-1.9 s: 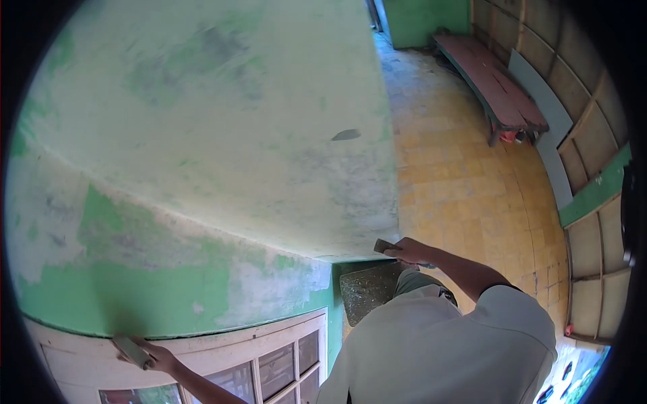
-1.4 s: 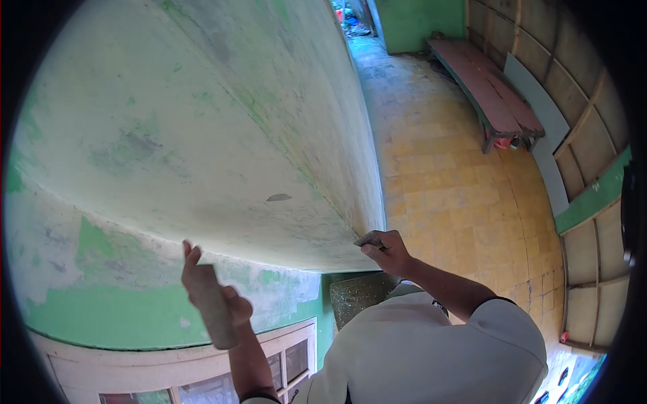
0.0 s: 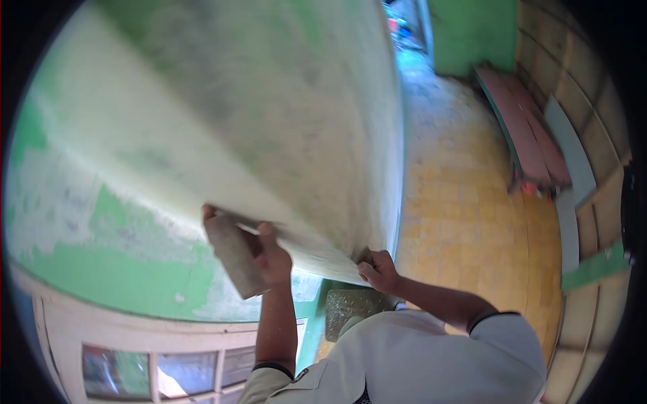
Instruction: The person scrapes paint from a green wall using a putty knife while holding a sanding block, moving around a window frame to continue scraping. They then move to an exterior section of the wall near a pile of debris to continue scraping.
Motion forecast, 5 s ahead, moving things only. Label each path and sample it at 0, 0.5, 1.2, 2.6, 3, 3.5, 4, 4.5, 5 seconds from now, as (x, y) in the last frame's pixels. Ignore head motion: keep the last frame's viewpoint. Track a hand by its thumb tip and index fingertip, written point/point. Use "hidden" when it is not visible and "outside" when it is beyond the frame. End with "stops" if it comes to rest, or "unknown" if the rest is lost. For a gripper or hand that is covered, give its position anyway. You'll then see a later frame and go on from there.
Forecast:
rolled gray-brown sandpaper: (236, 257) (241, 259) (244, 266) (538, 263) (536, 207) (515, 167) (496, 145) (466, 116) (446, 102)
putty knife with green handle: (372, 265) (428, 293) (429, 346) hidden hidden (530, 231) (512, 154) (471, 111) (450, 96)
left hand: (265, 221)/(220, 210) (264, 232)/(222, 208) (267, 242)/(229, 219) (536, 272)/(535, 272) (540, 214)/(537, 217) (521, 172)/(517, 177) (500, 146)/(501, 150) (468, 117)/(470, 120) (449, 103)/(447, 106)
right hand: (357, 265)/(360, 268) (430, 281)/(421, 293) (430, 339)/(424, 342) (504, 329)/(504, 331) (526, 285)/(525, 287) (530, 231)/(530, 234) (512, 157)/(512, 159) (473, 114)/(471, 117) (451, 98)/(448, 100)

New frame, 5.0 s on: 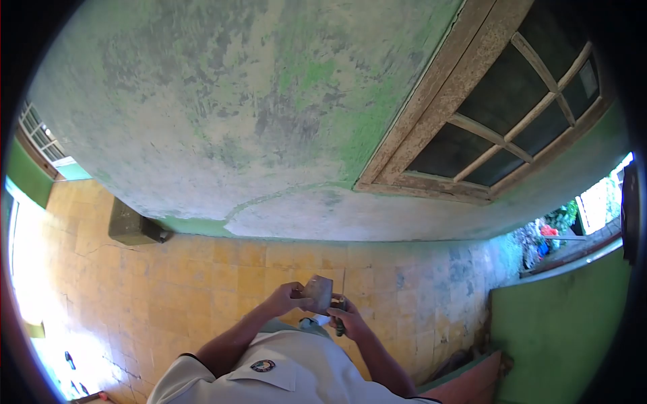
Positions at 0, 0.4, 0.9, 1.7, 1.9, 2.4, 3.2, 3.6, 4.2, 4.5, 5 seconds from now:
rolled gray-brown sandpaper: (317, 295) (281, 264) (236, 249) (244, 244) (242, 244) (246, 237) (308, 179) (292, 176) (295, 174) (266, 162) (259, 161)
putty knife with green handle: (341, 308) (355, 271) (356, 209) (357, 188) (370, 154) (363, 162) (313, 184) (311, 171) (386, 75) (356, 42) (347, 56)
left hand: (310, 300)/(307, 296) (290, 275)/(286, 273) (244, 252)/(242, 255) (251, 247)/(248, 250) (249, 249)/(246, 251) (252, 243)/(250, 244) (306, 179)/(308, 194) (294, 171)/(307, 180) (296, 177)/(304, 185) (267, 165)/(276, 170) (260, 162)/(269, 167)
right hand: (330, 309)/(330, 300) (357, 265)/(348, 272) (354, 201)/(353, 206) (353, 178)/(353, 189) (370, 141)/(367, 153) (362, 148)/(359, 161) (311, 188)/(311, 191) (331, 186)/(328, 171) (418, 75)/(411, 76) (379, 47)/(383, 56) (367, 74)/(371, 72)

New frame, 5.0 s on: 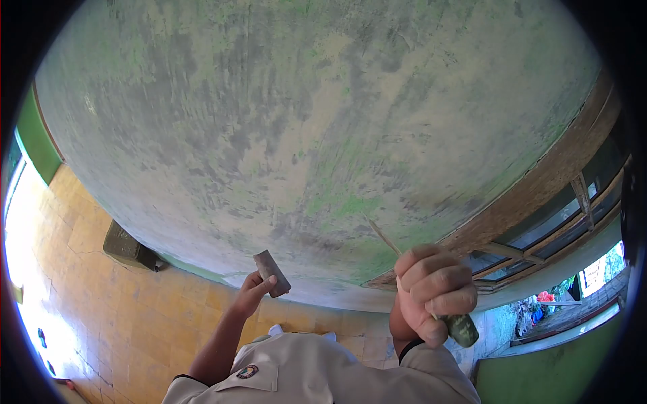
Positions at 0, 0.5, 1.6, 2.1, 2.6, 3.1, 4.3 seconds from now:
putty knife with green handle: (414, 271) (408, 261) (423, 279) (418, 257) (423, 282) (417, 260) (429, 281)
right hand: (431, 335)/(434, 305) (422, 305)/(426, 282) (396, 285)/(413, 268) (409, 290)/(421, 282) (419, 319)/(428, 303) (412, 293)/(425, 277) (429, 308)/(438, 293)

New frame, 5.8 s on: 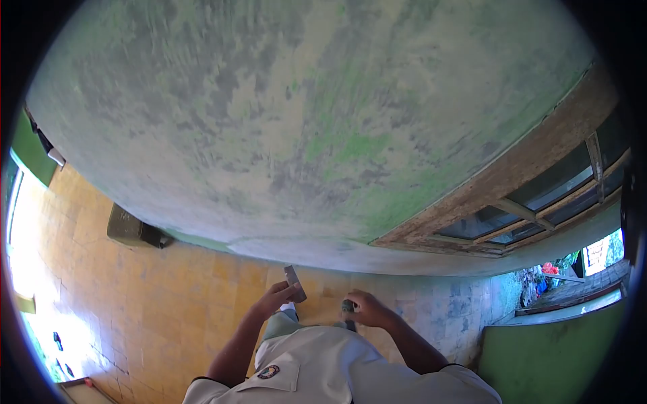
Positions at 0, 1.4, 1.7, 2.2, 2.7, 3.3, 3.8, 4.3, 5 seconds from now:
rolled gray-brown sandpaper: (294, 284) (426, 354) (443, 332) (452, 301) (460, 284) (448, 288) (441, 292) (438, 300) (412, 331)
putty knife with green handle: (349, 314) (393, 349) (369, 295) (351, 265) (354, 259) (360, 250) (364, 241) (350, 247) (396, 343)
left hand: (296, 284)/(300, 291) (398, 350)/(394, 357) (372, 288)/(372, 294) (351, 251)/(353, 268) (353, 247)/(356, 264) (362, 235)/(362, 256) (370, 232)/(364, 252) (357, 238)/(350, 258) (409, 330)/(407, 328)
right hand: (344, 313)/(348, 303) (430, 354)/(426, 353) (446, 332)/(443, 332) (456, 300)/(453, 301) (464, 282)/(459, 283) (452, 284)/(448, 286) (445, 290)/(442, 291) (443, 298)/(439, 298) (418, 332)/(413, 328)

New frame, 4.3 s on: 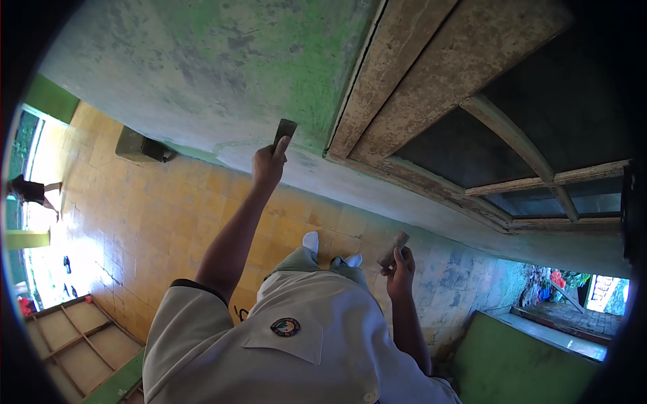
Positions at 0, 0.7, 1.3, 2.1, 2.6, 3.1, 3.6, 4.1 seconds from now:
rolled gray-brown sandpaper: (393, 250) (343, 278) (307, 250) (221, 146) (204, 152) (202, 154) (201, 157) (196, 161)
putty knife with green handle: (279, 149) (319, 285) (307, 274) (260, 179) (280, 162) (283, 171) (290, 158) (269, 192)
left hand: (286, 139)/(281, 164) (336, 274)/(341, 272) (308, 254)/(309, 254) (221, 144)/(223, 148) (203, 152)/(204, 153) (200, 157)/(203, 154) (198, 159)/(201, 155) (194, 162)/(196, 161)
right hand: (399, 249)/(396, 249) (349, 282)/(346, 274) (299, 281)/(302, 275) (265, 170)/(259, 176) (283, 148)/(276, 162) (292, 150)/(282, 168) (293, 142)/(283, 163) (274, 176)/(265, 193)

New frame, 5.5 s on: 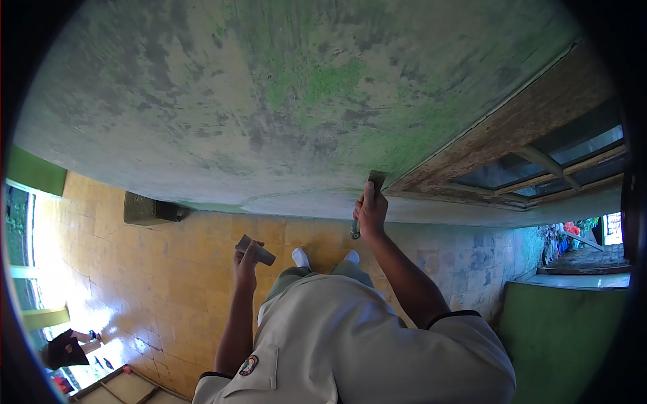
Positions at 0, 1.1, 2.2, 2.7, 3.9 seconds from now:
rolled gray-brown sandpaper: (256, 250) (247, 245) (244, 228) stops
putty knife with green handle: (367, 202) (351, 219) (357, 208) (345, 214) (357, 214)
left hand: (253, 244)/(257, 243) (244, 237)/(250, 238) (242, 221)/(247, 221) stops
right hand: (370, 182)/(362, 203) (349, 199)/(347, 220) (361, 187)/(353, 206) (347, 195)/(341, 215) (357, 193)/(354, 213)

